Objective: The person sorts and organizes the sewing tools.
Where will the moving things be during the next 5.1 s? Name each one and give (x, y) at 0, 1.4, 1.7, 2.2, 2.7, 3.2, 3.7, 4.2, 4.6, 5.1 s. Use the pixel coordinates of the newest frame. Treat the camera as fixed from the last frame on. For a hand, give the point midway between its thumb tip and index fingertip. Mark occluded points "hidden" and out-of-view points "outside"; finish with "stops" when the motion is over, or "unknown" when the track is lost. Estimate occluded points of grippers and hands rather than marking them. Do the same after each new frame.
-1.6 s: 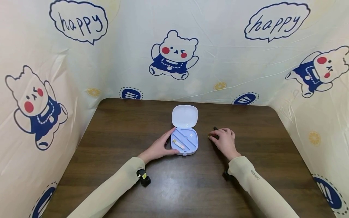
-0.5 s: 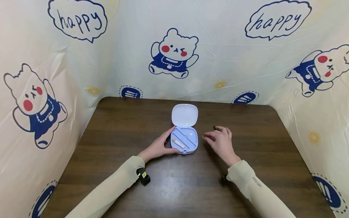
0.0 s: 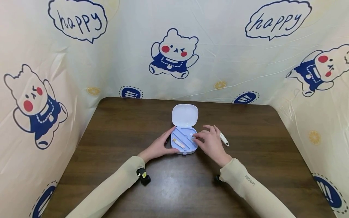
small metal thimble ring: (193, 139) hidden hidden hidden (176, 146) stops
right hand: (189, 139) (171, 146) (171, 146) (172, 147) (175, 145) (187, 143) (203, 141) (219, 140) (221, 141) (222, 142)

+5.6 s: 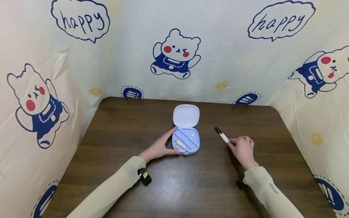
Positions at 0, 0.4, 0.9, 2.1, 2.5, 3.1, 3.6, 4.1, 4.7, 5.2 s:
white thread snips with black cap: (223, 136) (224, 137) (219, 138) (201, 137) (195, 136) (189, 137) stops
right hand: (224, 143) (224, 143) (219, 144) (201, 144) (195, 143) (189, 144) stops

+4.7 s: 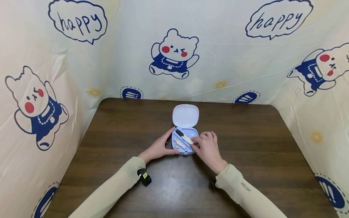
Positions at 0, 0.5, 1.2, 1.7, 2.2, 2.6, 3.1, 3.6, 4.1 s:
right hand: (186, 143) (186, 143) (187, 144) (191, 136) (198, 120) (196, 109) (190, 106) (189, 108) (190, 112)

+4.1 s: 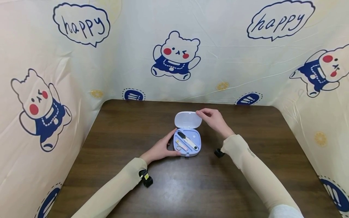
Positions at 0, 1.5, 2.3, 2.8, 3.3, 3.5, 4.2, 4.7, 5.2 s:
lavender sewing case with hinged lid: (188, 134) (187, 140) stops
right hand: (191, 113) (192, 134) (190, 146) (190, 148) (189, 149) (189, 149) (185, 144) stops

